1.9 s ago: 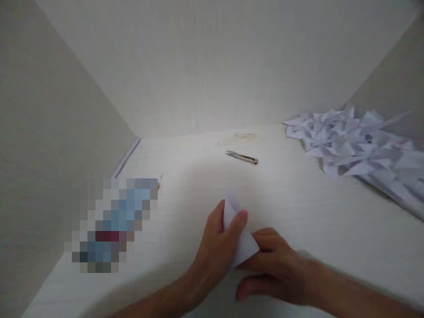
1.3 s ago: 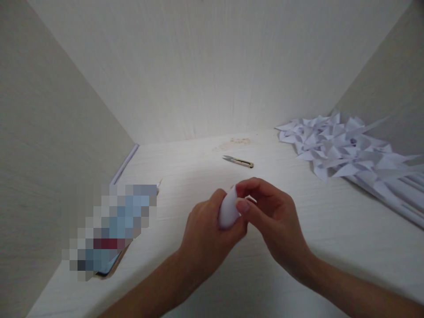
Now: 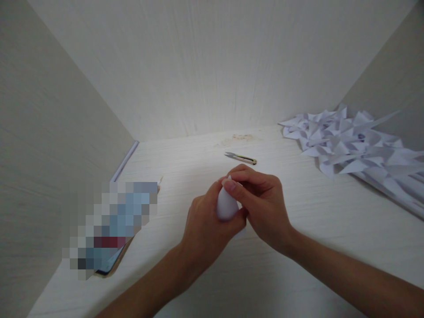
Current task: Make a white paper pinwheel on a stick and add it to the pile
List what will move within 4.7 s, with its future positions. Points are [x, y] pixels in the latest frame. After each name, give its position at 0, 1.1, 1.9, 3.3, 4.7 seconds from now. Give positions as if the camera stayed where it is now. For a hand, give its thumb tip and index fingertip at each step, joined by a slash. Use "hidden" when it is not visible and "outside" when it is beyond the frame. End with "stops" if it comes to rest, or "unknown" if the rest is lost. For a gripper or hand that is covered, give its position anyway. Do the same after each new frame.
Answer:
white folded paper: [227, 203] [234, 216] [232, 213] [223, 199] [194, 186]
left hand: [241, 206]/[235, 188] [253, 222]/[246, 204] [247, 214]/[239, 206] [236, 203]/[228, 197] [185, 151]/[193, 161]
right hand: [223, 184]/[226, 189] [237, 202]/[242, 201] [230, 199]/[237, 202] [219, 183]/[228, 193] [218, 201]/[228, 210]

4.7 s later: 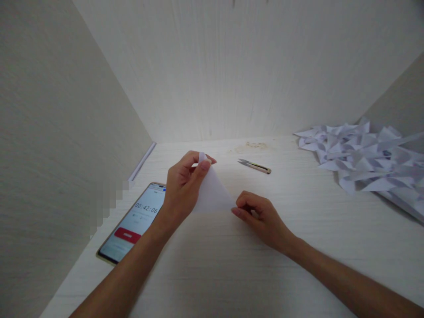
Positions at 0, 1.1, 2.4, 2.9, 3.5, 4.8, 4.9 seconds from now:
white folded paper: [212, 191] [215, 192] [218, 190] [219, 198] [214, 213] [213, 216] [213, 216]
left hand: [209, 157]/[214, 166] [210, 157]/[220, 160] [201, 165]/[225, 159] [219, 173]/[233, 164] [219, 189]/[225, 175] [225, 196]/[222, 192] [226, 194]/[223, 191]
right hand: [233, 207]/[242, 217] [230, 212]/[235, 219] [237, 210]/[242, 220] [236, 216]/[241, 225] [233, 226]/[243, 232] [233, 232]/[245, 239] [233, 232]/[245, 239]

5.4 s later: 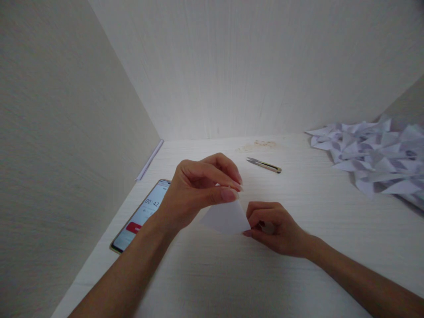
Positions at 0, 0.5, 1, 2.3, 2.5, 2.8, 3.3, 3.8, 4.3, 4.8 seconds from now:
white folded paper: [225, 215] [226, 214] [223, 193] [241, 173] [244, 176] [249, 177] [255, 178] stops
left hand: [243, 195]/[240, 190] [239, 191]/[237, 189] [224, 163]/[220, 166] [214, 160]/[221, 162] [220, 162]/[225, 172] [235, 167]/[238, 169] [238, 169]/[241, 170] [237, 167]/[245, 168] [230, 167]/[245, 167] [236, 166]/[242, 168]
right hand: [243, 232]/[255, 240] [244, 231]/[257, 240] [246, 215]/[265, 223] [250, 169]/[250, 166] [248, 169]/[250, 167] [252, 169]/[253, 170] [264, 160]/[260, 158] [262, 159]/[260, 162] stops

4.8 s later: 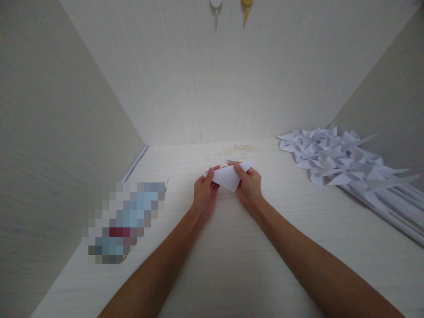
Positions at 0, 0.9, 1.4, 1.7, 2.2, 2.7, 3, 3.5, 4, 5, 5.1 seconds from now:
white folded paper: [229, 177] [226, 178] [225, 177] [225, 177] [225, 179] [225, 179] [226, 176] [221, 180] [217, 177] [216, 194] [217, 194]
left hand: [213, 167]/[219, 169] [217, 170]/[218, 170] [210, 168]/[214, 169] [208, 169]/[213, 169] [219, 169]/[219, 168] [217, 169]/[216, 168] [215, 168]/[214, 168] [222, 171]/[213, 169] [206, 166]/[199, 166] [217, 173]/[214, 182] [219, 175]/[216, 183]
right hand: [234, 162]/[234, 163] [227, 168]/[232, 165] [229, 167]/[234, 165] [229, 168]/[234, 164] [227, 169]/[233, 165] [240, 163]/[246, 163] [247, 160]/[248, 162] [225, 170]/[228, 172] [227, 170]/[232, 175] [215, 182]/[218, 188] [216, 181]/[219, 188]

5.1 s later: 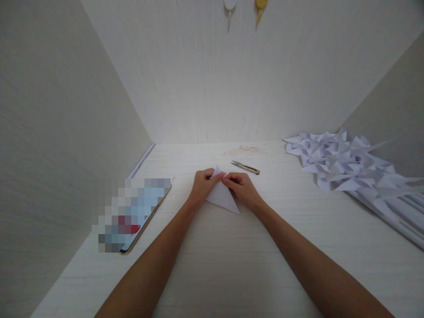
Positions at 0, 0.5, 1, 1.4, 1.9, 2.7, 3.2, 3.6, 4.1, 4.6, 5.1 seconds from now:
white folded paper: [222, 193] [221, 196] [209, 184] [198, 178] [219, 192] [214, 189] [213, 191] [211, 193] [221, 180] [224, 177] [220, 173]
left hand: [224, 175]/[221, 182] [201, 159]/[202, 164] [203, 161]/[203, 169] [187, 158]/[189, 166] [213, 164]/[213, 172] [211, 168]/[206, 175] [214, 169]/[208, 176] [215, 170]/[209, 177] [216, 168]/[221, 170] [217, 170]/[222, 171] [222, 181]/[222, 173]
right hand: [221, 181]/[224, 188] [221, 185]/[225, 191] [221, 185]/[225, 191] [238, 170]/[241, 178] [223, 183]/[229, 190] [223, 181]/[216, 180] [223, 187]/[215, 186] [221, 193]/[214, 188] [227, 178]/[227, 175] [229, 175]/[231, 171] [213, 190]/[217, 167]

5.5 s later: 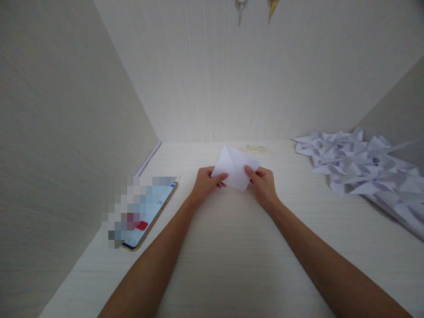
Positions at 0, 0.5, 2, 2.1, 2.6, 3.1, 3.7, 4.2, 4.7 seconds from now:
white folded paper: [235, 168] [232, 176] [226, 175] [226, 175] [226, 174] [227, 171] [236, 173] [232, 175] [233, 175]
left hand: [228, 175]/[224, 178] [217, 176]/[222, 171] [233, 177]/[230, 180] [233, 176]/[231, 180] [236, 177]/[233, 177] [235, 168]/[231, 167] [221, 158]/[222, 163] [215, 155]/[218, 156] [216, 153]/[221, 154]
right hand: [244, 167]/[240, 172] [245, 174]/[243, 169] [234, 180]/[237, 180] [233, 180]/[236, 180] [233, 178]/[237, 177] [236, 168]/[236, 173] [242, 166]/[242, 170] [237, 169]/[240, 173] [237, 169]/[237, 171]

